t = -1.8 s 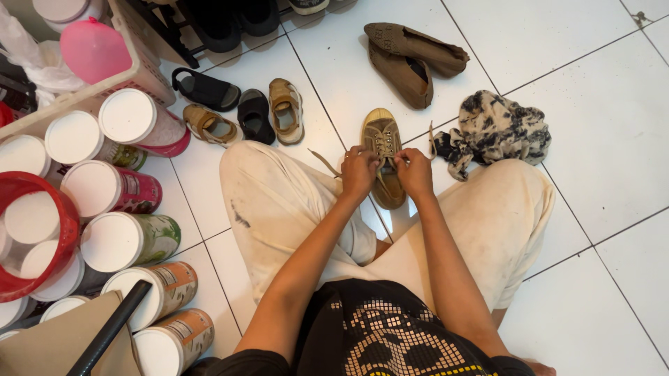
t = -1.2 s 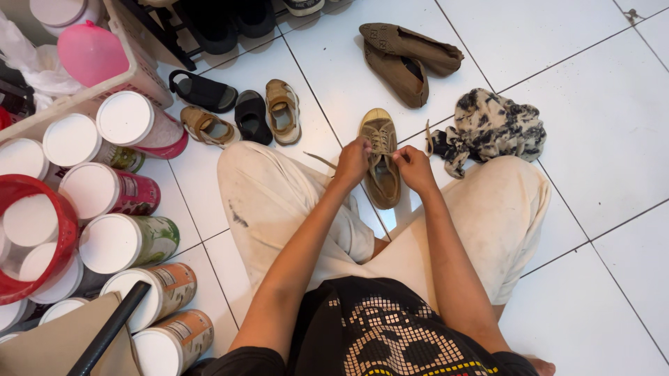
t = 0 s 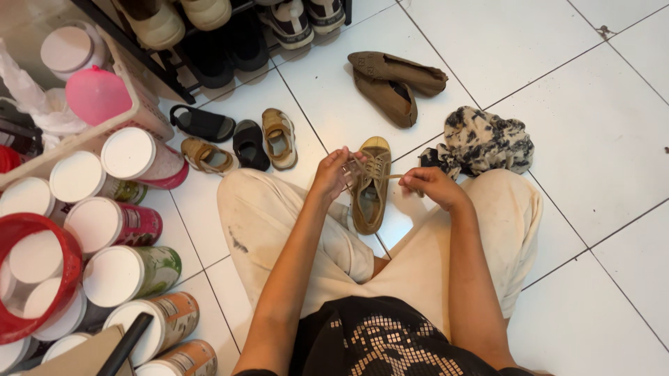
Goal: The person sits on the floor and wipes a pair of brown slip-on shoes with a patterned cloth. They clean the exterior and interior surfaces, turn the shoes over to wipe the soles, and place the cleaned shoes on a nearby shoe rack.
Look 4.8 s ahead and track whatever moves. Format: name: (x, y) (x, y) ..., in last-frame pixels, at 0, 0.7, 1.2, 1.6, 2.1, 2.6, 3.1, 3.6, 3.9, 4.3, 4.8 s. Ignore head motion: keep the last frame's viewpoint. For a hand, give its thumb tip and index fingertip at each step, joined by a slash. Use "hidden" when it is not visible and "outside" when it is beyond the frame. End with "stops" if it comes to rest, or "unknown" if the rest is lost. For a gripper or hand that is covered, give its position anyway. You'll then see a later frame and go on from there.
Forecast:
left hand: (344, 149)/(349, 157) (375, 173)/(377, 168) (373, 172)/(374, 170) (378, 179)/(373, 176) (376, 176)/(370, 175) (380, 174)/(374, 175) (370, 167)/(368, 170) (372, 161)/(368, 165) (374, 166)/(369, 163) (369, 175)/(366, 178) (374, 155)/(369, 162)
right hand: (405, 181)/(401, 188) (383, 169)/(378, 163) (380, 179)/(376, 170) (381, 172)/(380, 172) (378, 175)/(380, 176) (377, 195)/(379, 185) (373, 181)/(379, 180) (375, 206)/(381, 204) (376, 203)/(382, 203) (386, 200)/(385, 198) (388, 211)/(381, 207)

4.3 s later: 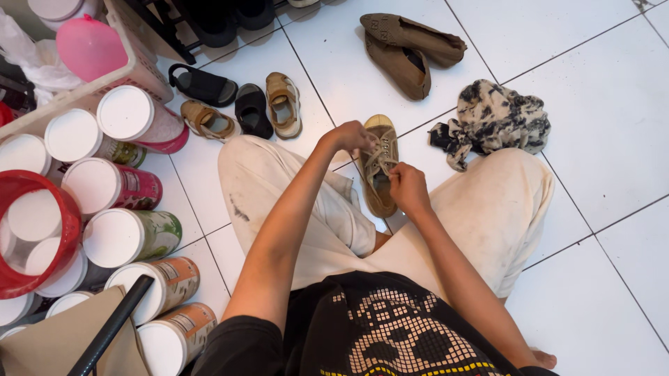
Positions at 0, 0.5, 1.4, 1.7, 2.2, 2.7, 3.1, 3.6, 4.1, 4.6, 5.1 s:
left hand: (375, 146)/(372, 149) (381, 124)/(375, 132) (372, 113)/(369, 99) (378, 153)/(378, 147) (376, 166)/(373, 166) (381, 181)/(381, 181) (377, 174)/(377, 177) (388, 166)/(380, 172) (386, 165)/(379, 168) (388, 165)/(381, 167) (389, 136)/(381, 144)
right hand: (391, 173)/(391, 171) (393, 185)/(386, 180) (373, 192)/(378, 192) (403, 161)/(407, 165) (385, 141)/(390, 147) (384, 135)/(389, 138) (389, 150)/(399, 161) (384, 176)/(391, 177) (386, 178)/(393, 181) (388, 188)/(396, 186) (373, 189)/(383, 182)

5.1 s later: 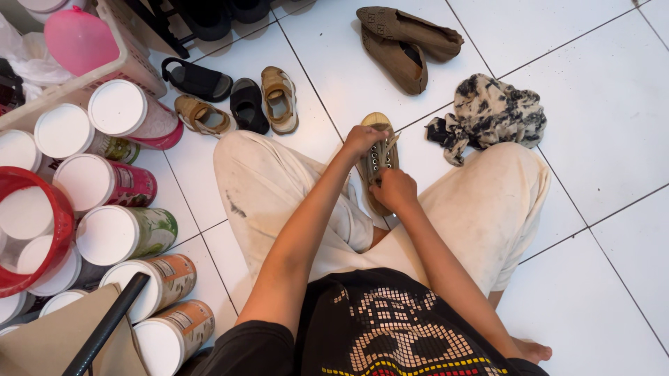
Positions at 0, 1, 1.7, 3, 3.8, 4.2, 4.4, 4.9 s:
tan lace-up sneaker: (378, 162) (373, 163) (350, 120) outside hidden hidden hidden hidden
brown pointed slip-on shoe: (395, 62) (395, 62) (395, 62) (395, 62) (395, 62) (395, 62) (395, 62) (368, 32)
left hand: (388, 133)/(380, 141) (383, 130)/(369, 124) (338, 129)/(324, 114) outside outside (288, 107)/(282, 99) (304, 117)/(300, 109) (342, 107)/(342, 111)
right hand: (372, 188)/(382, 180) (368, 179)/(379, 171) (374, 139)/(369, 134) outside outside (369, 131)/(380, 109) (396, 96)/(412, 69) (400, 76)/(389, 78)

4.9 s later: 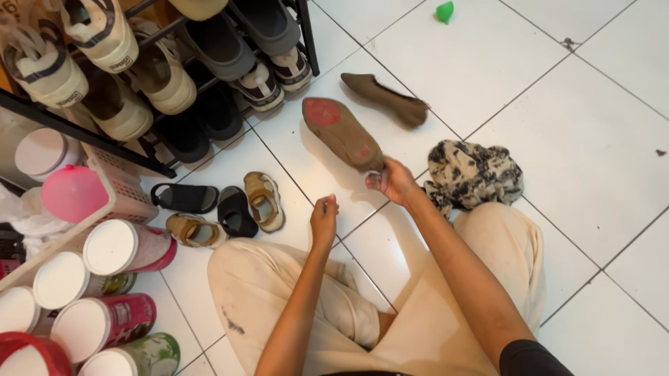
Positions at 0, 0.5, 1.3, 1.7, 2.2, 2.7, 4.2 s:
brown pointed slip-on shoe: (343, 136) (330, 199) (352, 208) (353, 217) (351, 214) (335, 207) (317, 188)
black and cream patterned cloth: (474, 175) (474, 175) (473, 171) (417, 199) (443, 187) (425, 192) (397, 229)
left hand: (332, 198)/(334, 199) (335, 187)/(332, 189) (340, 221)/(325, 203) (345, 219)/(339, 203) (339, 222)/(332, 208) (339, 208)/(333, 195) (329, 195)/(331, 173)
right hand: (380, 162)/(370, 165) (359, 227)/(364, 229) (432, 199)/(457, 184) (411, 194)/(414, 188) (463, 158)/(468, 160) (399, 214)/(390, 206) (362, 235)/(355, 234)

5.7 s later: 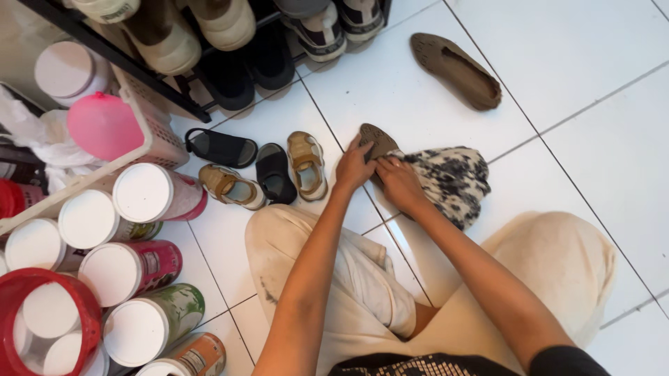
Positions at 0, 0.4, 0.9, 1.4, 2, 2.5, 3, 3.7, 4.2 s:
brown pointed slip-on shoe: (385, 155) (392, 171) (391, 175) (405, 160) (405, 169) (411, 189) (391, 167) (377, 155) (385, 158)
black and cream patterned cloth: (450, 183) (456, 188) (479, 189) (484, 178) (461, 179) (461, 173) (455, 180) (410, 200) (406, 212)
left hand: (374, 163)/(372, 141) (373, 166)/(374, 142) (388, 183)/(363, 174) (385, 185)/(381, 170) (382, 188)/(380, 187) (385, 188)/(392, 180) (365, 174)/(373, 167) (355, 193)/(353, 191) (349, 189)/(349, 189)
right hand: (390, 178)/(376, 160) (400, 195)/(413, 206) (472, 189)/(488, 191) (464, 195)/(471, 194) (409, 213)/(407, 206) (445, 201)/(451, 194) (449, 195)/(465, 201) (398, 159)/(397, 160) (364, 213)/(363, 190)

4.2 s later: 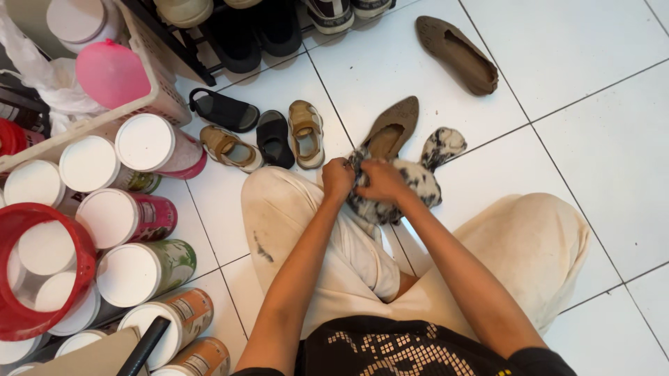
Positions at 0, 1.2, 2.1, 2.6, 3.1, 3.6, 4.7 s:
brown pointed slip-on shoe: (386, 136) (399, 122) (405, 149) (404, 151) (408, 149) (402, 163) (391, 149)
black and cream patterned cloth: (402, 186) (506, 153) (506, 151) (503, 151) (503, 151) (509, 145) (522, 140)
left hand: (349, 163)/(348, 164) (347, 152)/(347, 140) (360, 157)/(354, 148) (371, 161)/(379, 149) (380, 166)/(383, 164) (377, 185)/(379, 185) (370, 161)/(371, 166)
right hand: (361, 185)/(362, 165) (484, 161)/(497, 141) (481, 157)/(486, 162) (408, 174)/(410, 152) (403, 175)/(401, 155) (508, 149)/(515, 149) (487, 158)/(500, 156)

